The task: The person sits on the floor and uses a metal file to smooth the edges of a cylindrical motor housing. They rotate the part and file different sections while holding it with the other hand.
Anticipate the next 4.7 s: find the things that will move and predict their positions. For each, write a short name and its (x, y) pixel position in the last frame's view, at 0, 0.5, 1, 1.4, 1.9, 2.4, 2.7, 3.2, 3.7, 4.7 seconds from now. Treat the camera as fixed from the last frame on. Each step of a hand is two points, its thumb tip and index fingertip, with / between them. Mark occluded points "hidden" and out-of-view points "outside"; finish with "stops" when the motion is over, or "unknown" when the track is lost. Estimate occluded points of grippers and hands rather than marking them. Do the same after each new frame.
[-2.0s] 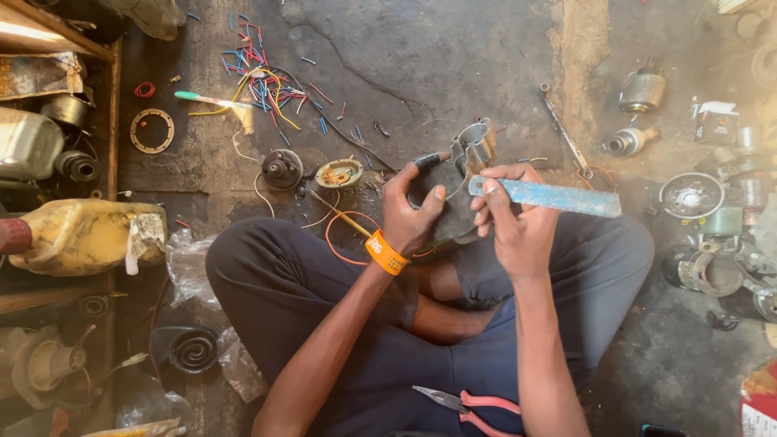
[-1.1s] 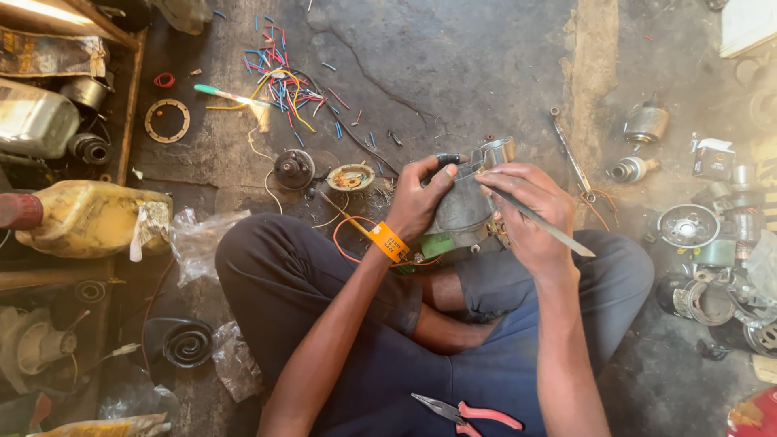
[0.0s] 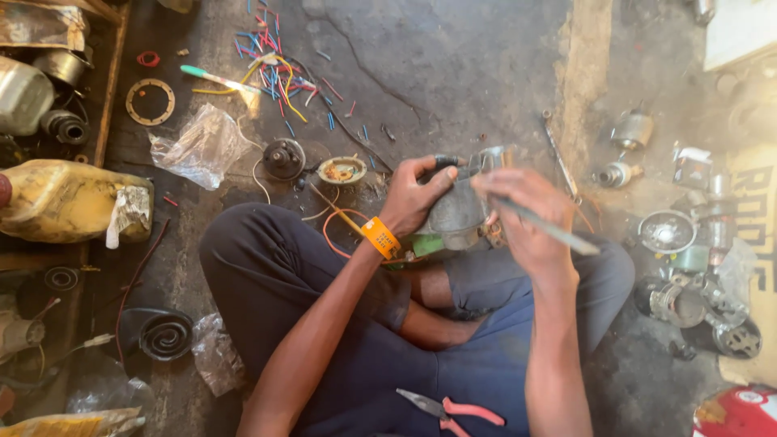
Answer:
gray metal motor housing: (461, 204) (466, 198) (467, 198) (473, 205) (473, 197) (477, 202) (477, 208) (475, 199) (474, 209) (468, 208)
flat blue metal file: (541, 223) (546, 229) (542, 227) (551, 241) (547, 222) (548, 241) (551, 258) (546, 222) (549, 245) (548, 254)
left hand: (454, 173)/(464, 168) (464, 168)/(469, 165) (466, 164)/(466, 170) (475, 162)/(468, 167) (474, 168)/(468, 170) (478, 162)/(466, 171) (481, 162)/(466, 174) (483, 171)/(467, 179) (482, 169)/(466, 174) (475, 170)/(467, 180)
right hand: (493, 195)/(477, 183) (501, 196)/(487, 186) (497, 209)/(487, 197) (511, 209)/(497, 197) (513, 221)/(501, 203) (514, 215)/(502, 201) (503, 220)/(493, 206) (518, 221)/(509, 208) (516, 219)/(511, 214) (506, 226)/(497, 213)

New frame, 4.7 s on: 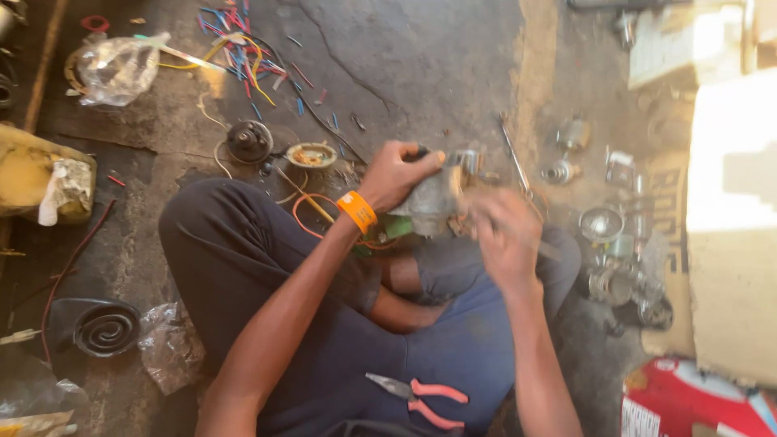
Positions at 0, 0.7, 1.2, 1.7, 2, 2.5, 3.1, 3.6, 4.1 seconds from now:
flat blue metal file: (512, 231) (482, 270) (505, 241) (508, 241) (551, 232) (502, 186) (518, 175) (515, 187) (524, 175)
left hand: (441, 157)/(432, 168) (426, 157)/(439, 157) (430, 157)/(442, 160) (437, 152)/(425, 173) (436, 149)/(418, 175) (449, 149)/(432, 173) (455, 148)/(436, 172) stops
right hand: (473, 207)/(466, 195) (448, 265)/(444, 257) (461, 240)/(461, 229) (464, 238)/(464, 226) (496, 215)/(501, 202) (469, 175)/(461, 161) (476, 172)/(466, 157) (472, 175)/(464, 162) (476, 183)/(469, 170)

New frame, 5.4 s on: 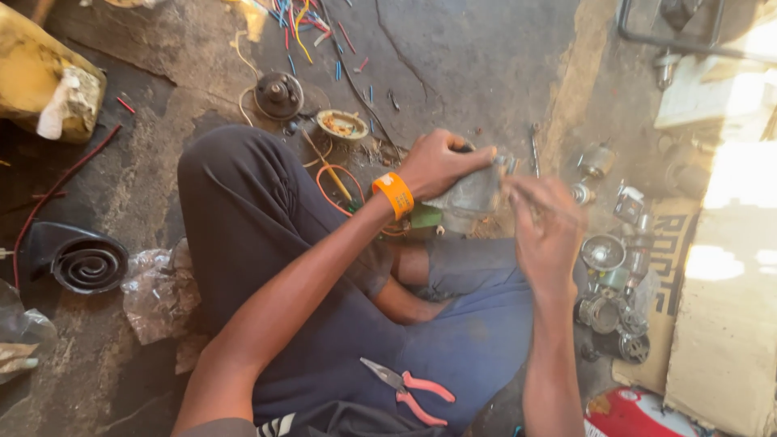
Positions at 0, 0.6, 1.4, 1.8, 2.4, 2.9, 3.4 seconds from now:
flat blue metal file: (546, 209) (539, 213) (544, 208) (553, 208) (542, 220) (548, 219) (549, 240)
right hand: (514, 194)/(508, 179) (515, 191)/(509, 176) (513, 200)/(510, 188) (516, 205)/(515, 193) (513, 209)/(511, 197) (515, 205)/(513, 192) (514, 212)/(514, 200)

